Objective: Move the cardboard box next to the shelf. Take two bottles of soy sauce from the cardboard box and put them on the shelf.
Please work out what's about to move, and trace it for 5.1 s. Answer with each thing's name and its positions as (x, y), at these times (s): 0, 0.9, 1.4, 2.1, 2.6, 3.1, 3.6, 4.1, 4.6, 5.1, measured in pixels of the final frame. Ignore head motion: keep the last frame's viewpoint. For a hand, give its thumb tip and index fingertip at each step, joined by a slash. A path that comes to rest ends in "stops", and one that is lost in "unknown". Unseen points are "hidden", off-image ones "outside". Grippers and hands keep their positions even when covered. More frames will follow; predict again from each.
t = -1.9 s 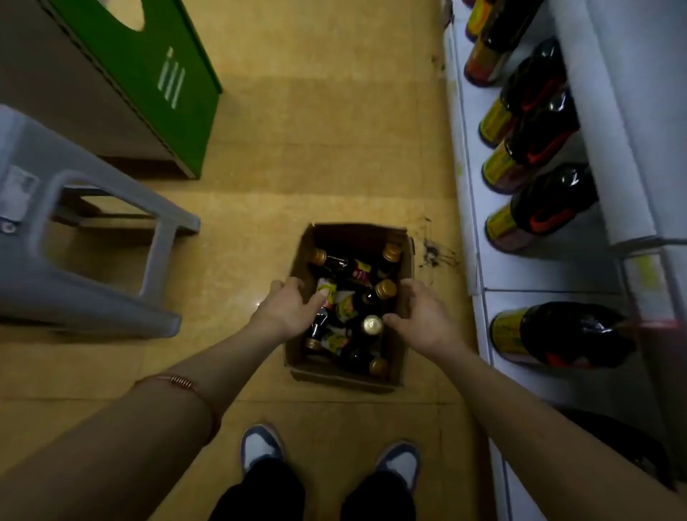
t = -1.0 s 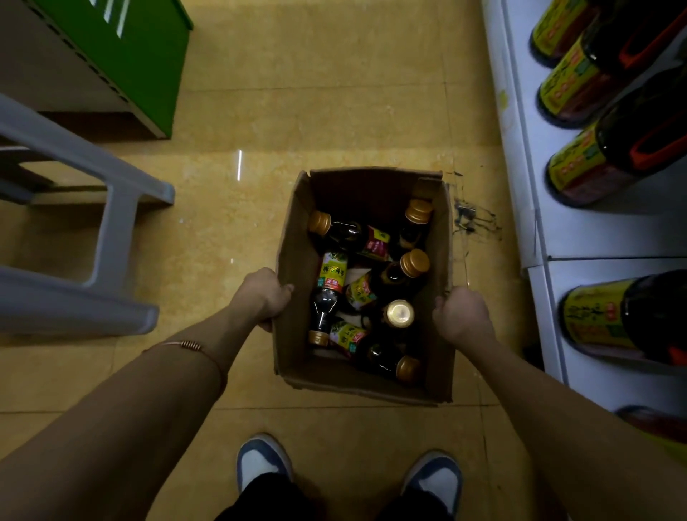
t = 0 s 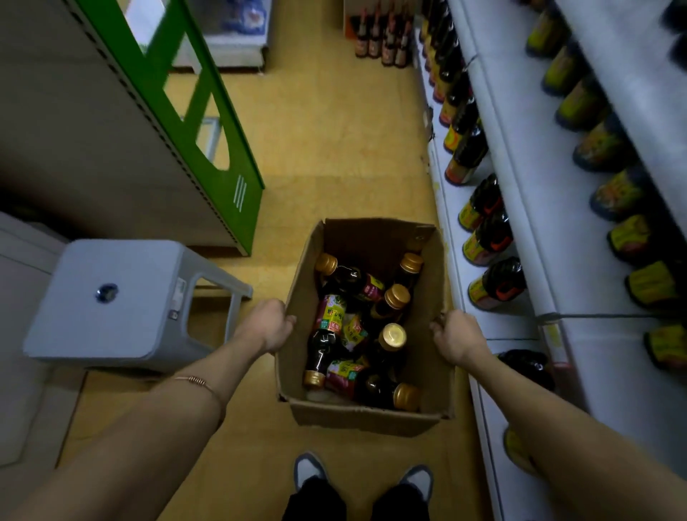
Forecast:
open cardboard box: (367, 324) (387, 105) (384, 31) (376, 8) (368, 34) (374, 68) (371, 75) (372, 78) (371, 84) (371, 84)
gold-capped soy sauce bottle: (375, 316) (375, 316) (375, 316) (375, 316) (375, 316) (375, 316) (375, 316) (375, 316) (375, 316) (371, 62)
gold-capped soy sauce bottle: (386, 345) (386, 345) (386, 345) (386, 345) (386, 345) (386, 345) (386, 345) (386, 345) (386, 345) (379, 62)
left hand: (294, 312)/(283, 324) (328, 81)/(318, 90) outside outside outside (345, 38)/(343, 41) (345, 48)/(344, 47) (347, 49)/(345, 53) (364, 33)/(363, 38) (374, 57)/(372, 57)
right hand: (432, 321)/(439, 330) (440, 74)/(445, 78) (426, 1)/(429, 11) outside (395, 5)/(397, 13) (395, 40)/(397, 46) (393, 45)/(395, 51) (394, 44)/(397, 51) (376, 37)/(384, 33) (375, 56)/(382, 57)

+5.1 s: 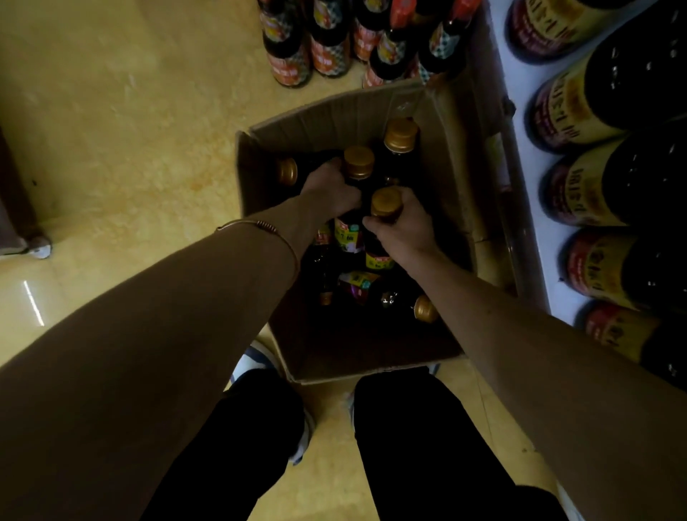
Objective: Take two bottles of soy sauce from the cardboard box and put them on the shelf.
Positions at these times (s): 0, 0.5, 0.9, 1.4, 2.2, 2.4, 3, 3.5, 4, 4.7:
gold-capped soy sauce bottle: (351, 209) (355, 241) hidden hidden hidden hidden hidden hidden hidden hidden
gold-capped soy sauce bottle: (382, 231) (405, 268) hidden hidden hidden hidden hidden hidden hidden hidden
left hand: (357, 197)/(345, 168) (384, 218)/(363, 199) (517, 138)/(473, 101) unknown
right hand: (366, 216)/(384, 190) (378, 258)/(393, 233) unknown

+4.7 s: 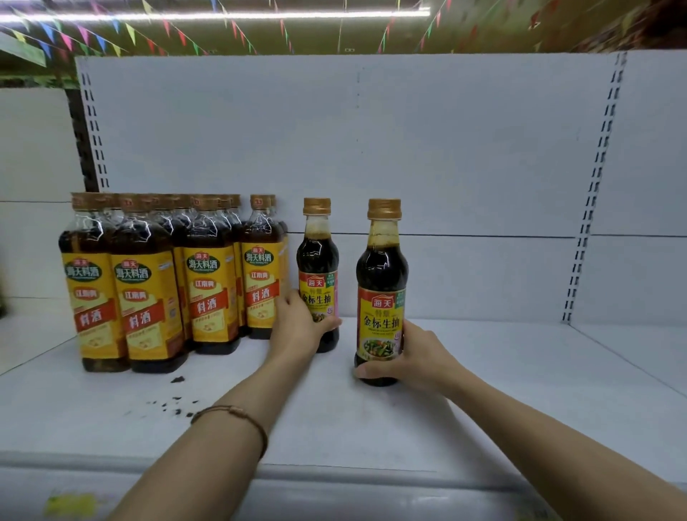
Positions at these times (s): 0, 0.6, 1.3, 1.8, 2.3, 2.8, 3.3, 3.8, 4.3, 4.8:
gold-capped soy sauce bottle: (318, 277) (311, 269) (313, 264) (324, 257) (324, 257) (324, 257) (324, 257) (324, 257) hidden hidden
gold-capped soy sauce bottle: (381, 294) (368, 281) (362, 277) (358, 280) (310, 278) (309, 275) (309, 274) (309, 283) stops
left hand: (340, 317)/(302, 291) (327, 308)/(295, 289) (328, 302)/(298, 285) (320, 320)/(310, 299) (311, 320)/(305, 296) (311, 318)/(301, 303) (305, 316)/(292, 322) (260, 459)/(265, 444) unknown
right hand: (352, 369)/(365, 329) (341, 344)/(359, 314) (338, 336)/(356, 309) (348, 345)/(350, 314) (305, 343)/(320, 308) (305, 336)/(309, 315) (317, 320)/(338, 312) (289, 438)/(284, 391) unknown

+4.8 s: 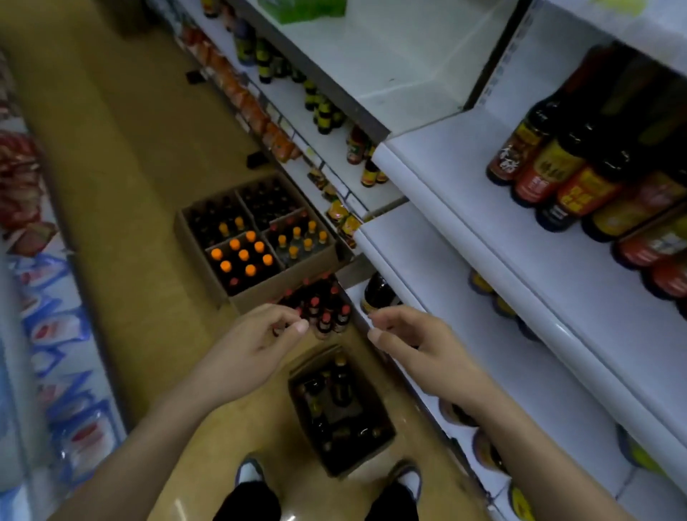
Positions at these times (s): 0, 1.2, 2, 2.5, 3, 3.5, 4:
gold-capped soy sauce bottle: (316, 384) (316, 384) (321, 385) (329, 387) (369, 363) (635, 268) hidden
gold-capped soy sauce bottle: (340, 381) (341, 376) (344, 388) (356, 376) (416, 339) outside hidden
left hand: (307, 323)/(313, 326) (319, 384)/(316, 391) (319, 379)/(316, 384) (333, 382)/(328, 379) (374, 339)/(370, 329) (627, 193)/(635, 178) unknown
right hand: (369, 330)/(363, 315) (334, 382)/(343, 372) (336, 397)/(343, 376) (345, 387)/(348, 372) (389, 347)/(400, 328) outside unknown

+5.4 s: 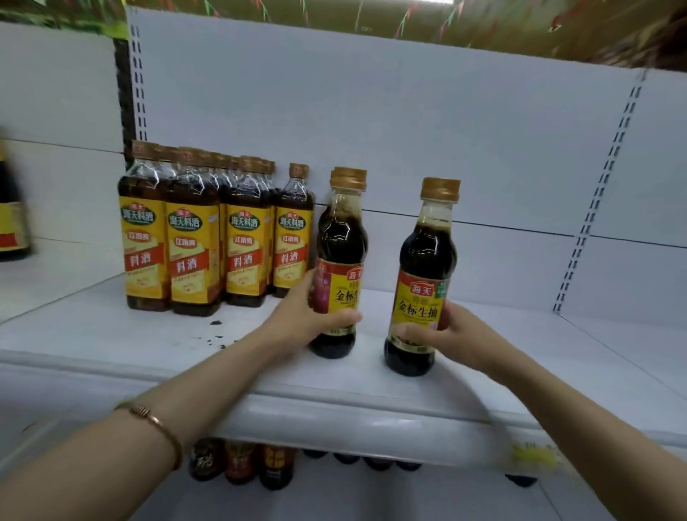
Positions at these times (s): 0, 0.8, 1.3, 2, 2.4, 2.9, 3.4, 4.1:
gold-capped soy sauce bottle: (339, 266) (334, 255) (337, 253) (340, 249) (340, 249) (340, 249) (340, 249) hidden
gold-capped soy sauce bottle: (423, 279) (415, 275) (407, 272) (376, 271) (330, 262) (333, 262) (357, 279) hidden
left hand: (362, 317)/(341, 273) (338, 309)/(334, 280) (340, 302)/(329, 271) (321, 326)/(319, 295) (298, 338)/(308, 286) (297, 336)/(309, 291) (276, 414)/(287, 388) outside
right hand: (393, 332)/(398, 311) (394, 342)/(395, 312) (387, 336)/(387, 307) (355, 339)/(357, 314) (312, 329)/(330, 300) (312, 326)/(340, 293) (326, 389)/(322, 345) outside

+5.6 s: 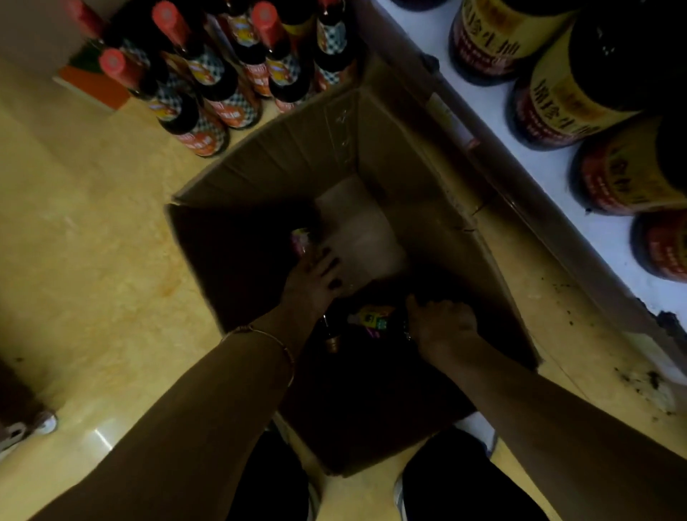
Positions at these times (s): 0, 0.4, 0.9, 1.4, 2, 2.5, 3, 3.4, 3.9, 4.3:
gold-capped soy sauce bottle: (317, 288) (318, 293) (272, 283) (258, 289) hidden hidden hidden hidden hidden hidden
gold-capped soy sauce bottle: (392, 322) (385, 322) (353, 324) (349, 310) hidden hidden hidden hidden hidden hidden
left hand: (330, 292)/(346, 277) (323, 295)/(347, 282) (276, 309)/(276, 252) (284, 318)/(258, 255) unknown
right hand: (413, 337)/(404, 287) (409, 355)/(395, 300) (336, 348)/(332, 305) (320, 318)/(330, 282) unknown

